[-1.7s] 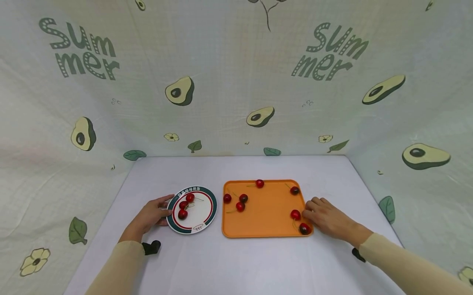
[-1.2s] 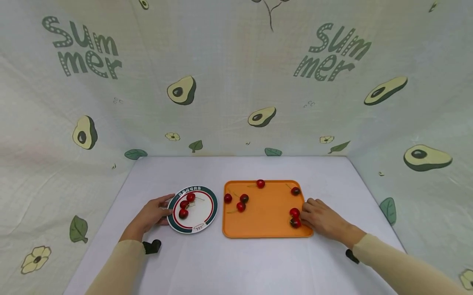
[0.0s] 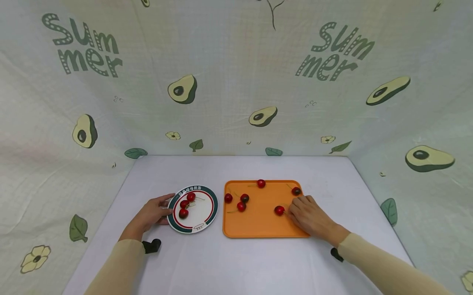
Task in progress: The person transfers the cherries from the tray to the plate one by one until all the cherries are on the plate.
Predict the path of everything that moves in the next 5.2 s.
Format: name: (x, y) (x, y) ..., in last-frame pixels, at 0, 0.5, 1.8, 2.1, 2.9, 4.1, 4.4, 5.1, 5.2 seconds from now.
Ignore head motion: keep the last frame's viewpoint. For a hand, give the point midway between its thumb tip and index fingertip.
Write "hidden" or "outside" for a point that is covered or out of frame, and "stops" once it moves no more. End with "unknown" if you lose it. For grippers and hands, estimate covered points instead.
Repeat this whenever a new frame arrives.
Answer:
red cherry with stem: (279, 211) (272, 206) (262, 197) (258, 194) (245, 190) (204, 189) (201, 191) (197, 194) (197, 195)
right hand: (294, 217) (286, 212) (275, 201) (272, 198) (258, 193) (215, 192) (211, 194) (206, 197) (205, 197)

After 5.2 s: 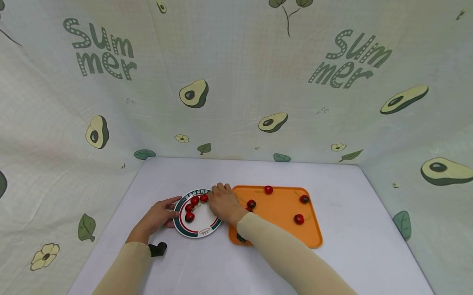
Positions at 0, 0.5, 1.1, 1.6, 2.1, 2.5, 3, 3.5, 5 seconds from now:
red cherry with stem: (299, 219) (299, 219) (299, 219) (299, 219) (299, 219) (299, 219) (298, 212) (290, 210) (243, 198)
right hand: (212, 201) (218, 202) (249, 201) (288, 205) (316, 214) (315, 217) (313, 218) (306, 217) (257, 203)

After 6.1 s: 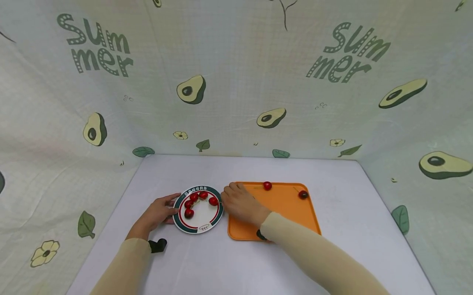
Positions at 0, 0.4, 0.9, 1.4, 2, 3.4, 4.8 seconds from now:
red cherry with stem: (214, 201) (206, 204) (202, 206) (200, 208) (202, 204) stops
right hand: (225, 204) (217, 205) (213, 208) (210, 209) (215, 205) (267, 199) (278, 192)

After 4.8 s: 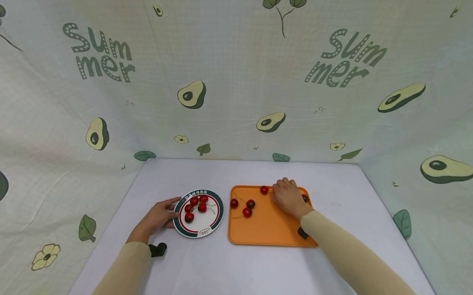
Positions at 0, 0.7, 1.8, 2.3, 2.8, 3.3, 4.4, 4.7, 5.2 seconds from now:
red cherry with stem: (264, 190) (259, 188) (222, 198) (205, 209) (200, 214) stops
right hand: (278, 196) (272, 193) (235, 202) (218, 212) (211, 217) (210, 219) (234, 207) (263, 199) (296, 196)

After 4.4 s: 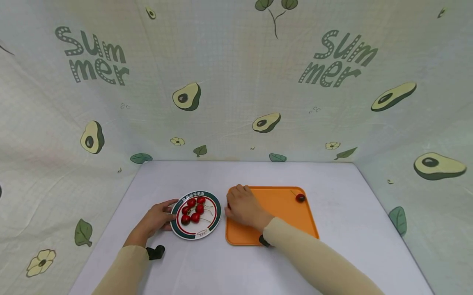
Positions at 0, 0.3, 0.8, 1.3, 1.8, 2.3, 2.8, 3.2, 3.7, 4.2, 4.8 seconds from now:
right hand: (231, 208) (260, 199) (293, 195) (299, 197) (296, 199) (295, 203) (300, 212) (311, 211) (310, 210) (311, 211) (309, 208)

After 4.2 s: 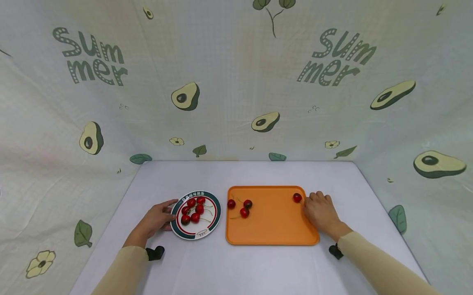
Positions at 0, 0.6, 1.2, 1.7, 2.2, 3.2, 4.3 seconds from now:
dark red cherry with stem: (297, 197) (293, 195) (279, 187) (254, 187) (218, 197) (207, 202) (207, 202)
right hand: (311, 210) (309, 207) (294, 198) (268, 198) (229, 205) (217, 210) (247, 203)

